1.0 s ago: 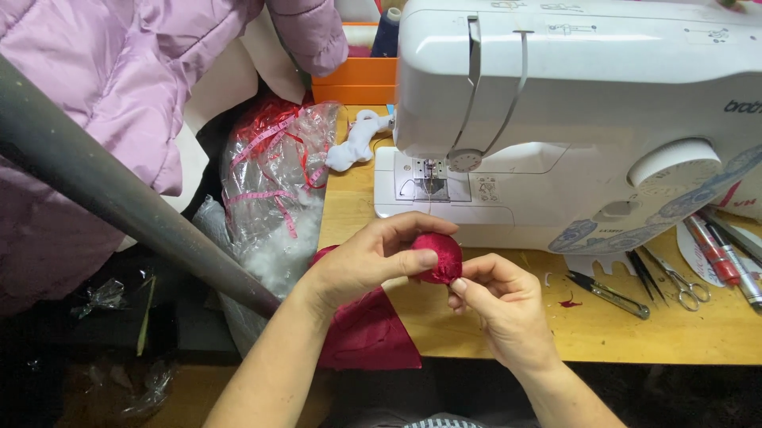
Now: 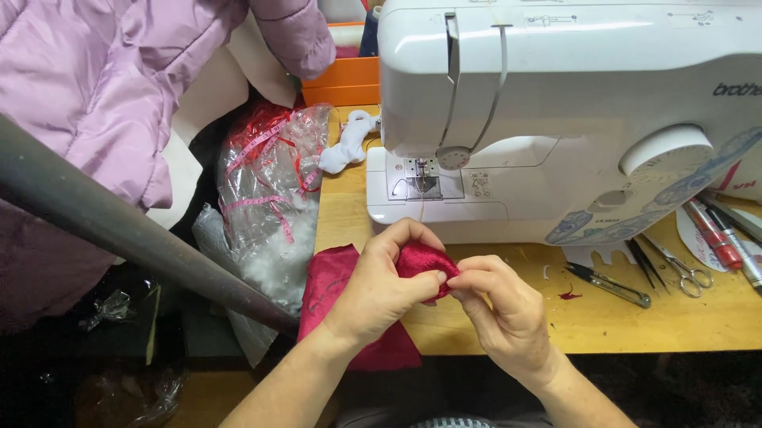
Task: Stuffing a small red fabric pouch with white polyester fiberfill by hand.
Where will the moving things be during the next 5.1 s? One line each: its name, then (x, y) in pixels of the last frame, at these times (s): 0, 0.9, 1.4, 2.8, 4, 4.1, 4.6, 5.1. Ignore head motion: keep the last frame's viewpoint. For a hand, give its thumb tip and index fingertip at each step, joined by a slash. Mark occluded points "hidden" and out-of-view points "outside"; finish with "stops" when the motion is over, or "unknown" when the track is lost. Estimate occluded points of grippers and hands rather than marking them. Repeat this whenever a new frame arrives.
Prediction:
small red satin pouch: (426, 266) (424, 278) (413, 281) (411, 254) (404, 258) (405, 262) (414, 279) (411, 282)
left hand: (443, 279)/(439, 256) (435, 285)/(437, 274) (432, 294)/(428, 281) (390, 248)/(393, 221) (404, 282)/(423, 220) (410, 287)/(427, 232) (434, 289)/(435, 254) (425, 289)/(427, 275)
right hand: (457, 288)/(450, 284) (453, 281)/(460, 270) (441, 283)/(440, 288) (422, 278)/(433, 273) (431, 280)/(437, 270) (436, 281)/(442, 272) (451, 296)/(448, 291) (444, 296)/(449, 287)

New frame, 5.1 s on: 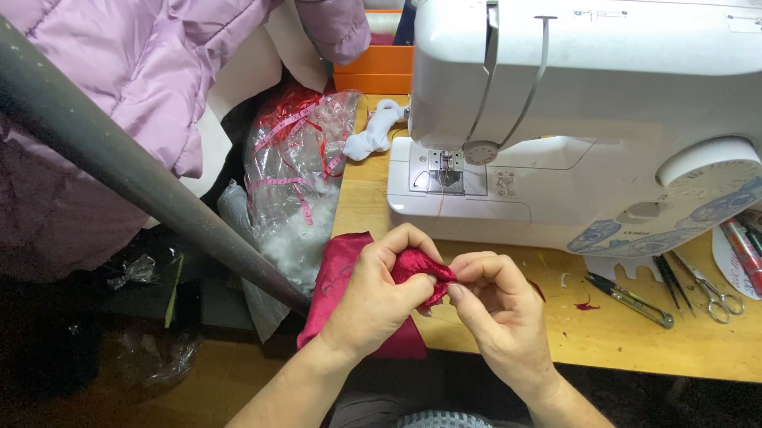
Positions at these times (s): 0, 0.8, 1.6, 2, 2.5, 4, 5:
small red satin pouch: (421, 271) (423, 272) (467, 288) (472, 294) (499, 296) (527, 334) (511, 336)
left hand: (434, 280)/(438, 266) (440, 271)/(430, 248) (466, 279)/(452, 271) (470, 279)/(480, 273) (480, 273)/(467, 289) (498, 302)/(503, 296) (484, 304)/(479, 307)
right hand: (452, 288)/(458, 280) (461, 276)/(479, 262) (494, 273)/(490, 273) (487, 295)/(483, 265) (496, 301)/(494, 278) (518, 298)/(515, 302) (500, 313)/(500, 322)

